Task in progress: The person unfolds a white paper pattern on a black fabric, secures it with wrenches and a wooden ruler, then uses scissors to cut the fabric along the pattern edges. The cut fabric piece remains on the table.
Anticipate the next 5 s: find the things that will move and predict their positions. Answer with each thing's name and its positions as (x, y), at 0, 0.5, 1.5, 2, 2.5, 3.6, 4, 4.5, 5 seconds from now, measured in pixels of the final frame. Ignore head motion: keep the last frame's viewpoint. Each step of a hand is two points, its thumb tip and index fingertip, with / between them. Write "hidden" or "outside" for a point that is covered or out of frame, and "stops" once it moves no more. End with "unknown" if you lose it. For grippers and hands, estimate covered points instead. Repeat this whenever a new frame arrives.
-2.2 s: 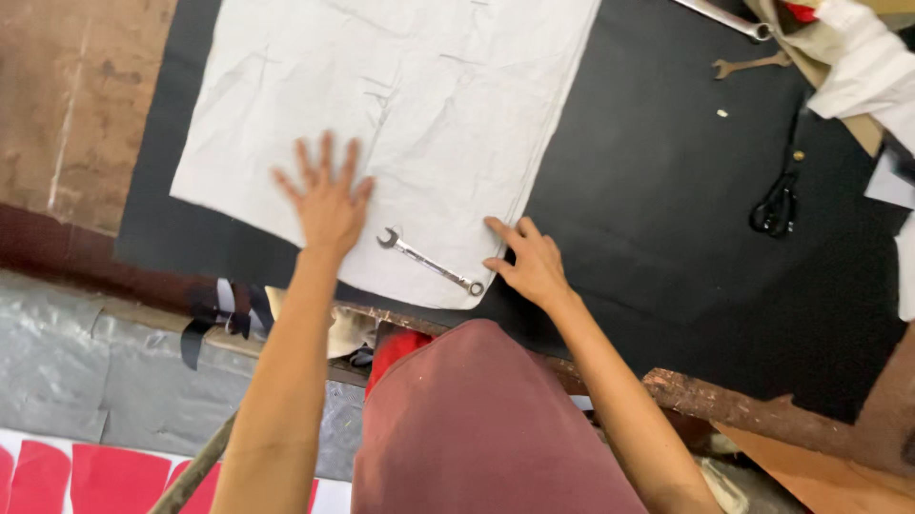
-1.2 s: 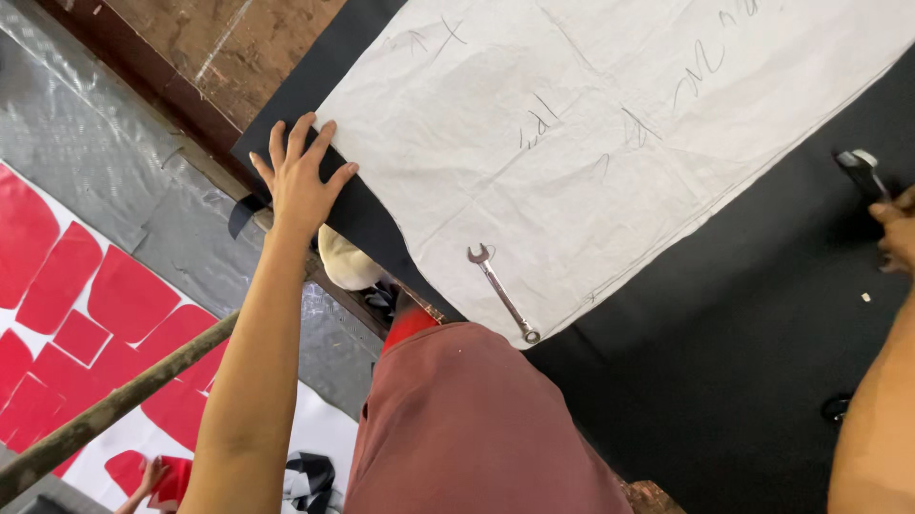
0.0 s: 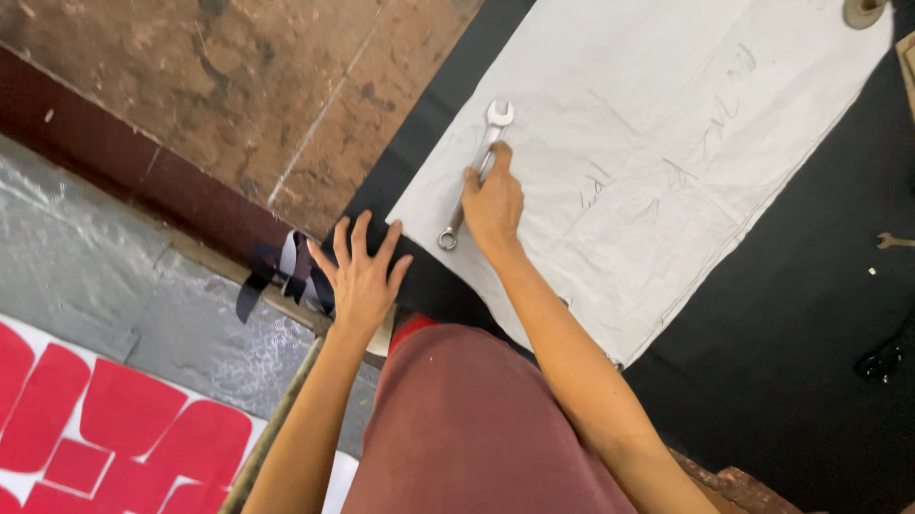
small rusty wrench: (896, 241) (896, 241) (896, 241) (880, 224) (863, 205) outside outside stops
long wooden ruler: (906, 64) (906, 64) (906, 64) (906, 64) (906, 64) (906, 64) (906, 64) (906, 64) outside
left hand: (408, 259)/(397, 227) (430, 165)/(438, 132) outside outside outside outside outside outside outside
right hand: (471, 170)/(497, 144) (524, 210)/(537, 189) (694, 260)/(701, 255) unknown

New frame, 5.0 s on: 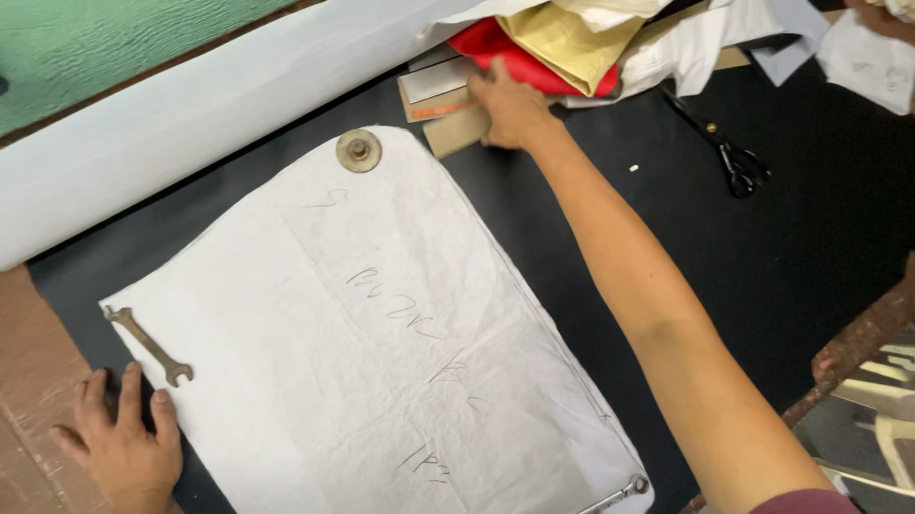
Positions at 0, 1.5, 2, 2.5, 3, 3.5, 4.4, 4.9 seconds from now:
long wooden ruler: (572, 97) outside outside outside outside outside outside outside
left hand: (159, 395)/(135, 375) outside outside (186, 439)/(146, 402) (192, 447)/(168, 415) (199, 442)/(164, 409) (202, 441)/(168, 409) unknown
right hand: (490, 146)/(476, 101) outside outside outside outside outside outside outside

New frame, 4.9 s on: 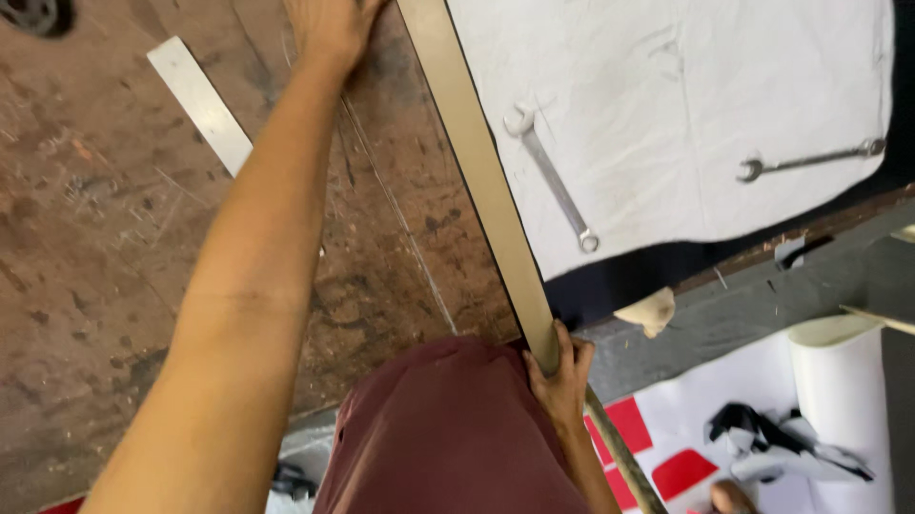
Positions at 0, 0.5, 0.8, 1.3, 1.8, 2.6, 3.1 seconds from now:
long wooden ruler: (479, 164) (471, 151) (465, 127) (466, 126) (457, 114) outside outside
right hand: (527, 356)/(558, 322) (526, 355)/(558, 323) (525, 356)/(558, 321) (526, 355)/(557, 319) (525, 354)/(556, 320) (688, 314)/(746, 282) outside

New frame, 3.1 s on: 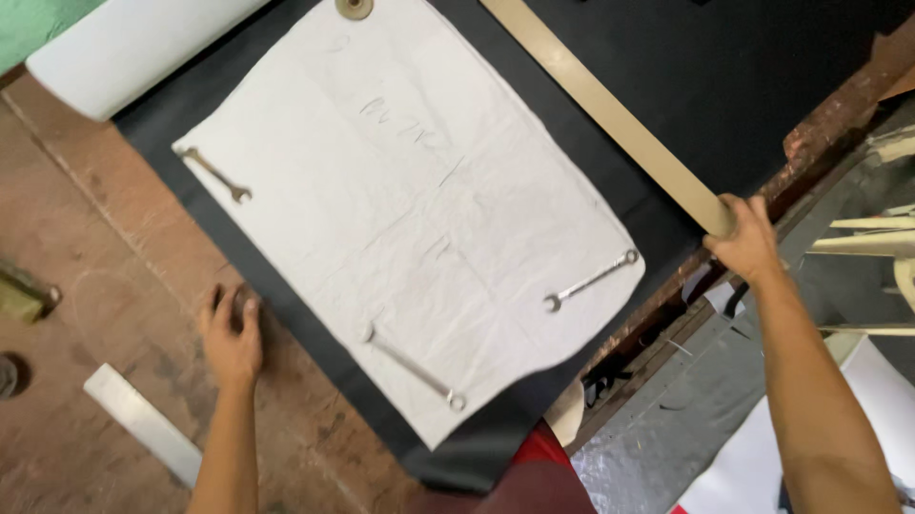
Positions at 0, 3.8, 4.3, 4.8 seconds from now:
long wooden ruler: (600, 103) (758, 227) stops
white paper pattern: (407, 207) (404, 188) (399, 194) (466, 307)
right hand: (702, 239)/(720, 191) (635, 293)/(644, 283) (635, 291)/(645, 281) (649, 282)/(657, 274)

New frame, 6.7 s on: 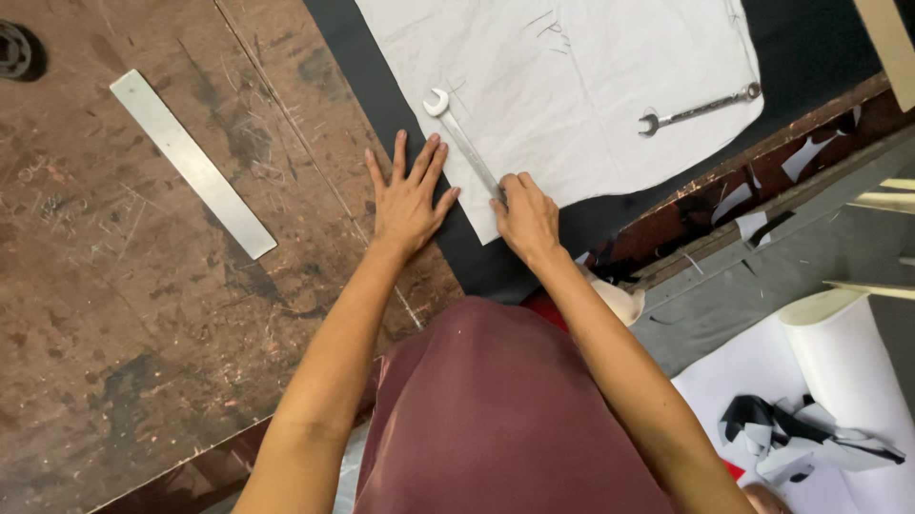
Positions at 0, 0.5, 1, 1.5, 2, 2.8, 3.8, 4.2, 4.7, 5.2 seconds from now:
long wooden ruler: (889, 46) (889, 46) (889, 46) (889, 46) (889, 46) outside (450, 83) (366, 56) (366, 57) (403, 125)
left hand: (458, 190)/(442, 143) (460, 199)/(444, 154) (474, 278)/(482, 246) (470, 278)/(478, 246) (462, 284)/(470, 252) (451, 332)/(443, 308) (296, 174)/(287, 145) (314, 3)/outside outside outside
right hand: (491, 200)/(499, 185) (515, 223)/(523, 197) (517, 255)/(509, 237) (642, 201)/(663, 174) (713, 149)/(742, 123) outside (509, 261)/(536, 213) (439, 240)/(465, 198) (452, 264)/(479, 224) (487, 317)/(511, 289)

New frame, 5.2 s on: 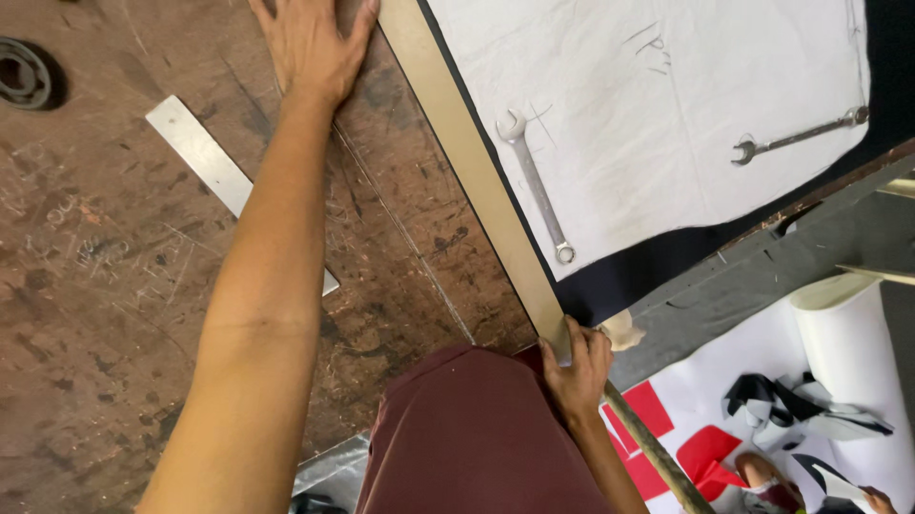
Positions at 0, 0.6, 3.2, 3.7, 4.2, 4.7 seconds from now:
long wooden ruler: (465, 150) (459, 135) (472, 169) (456, 135) (456, 132) (464, 149)
right hand: (541, 342)/(569, 316) (551, 364)/(583, 336) stops

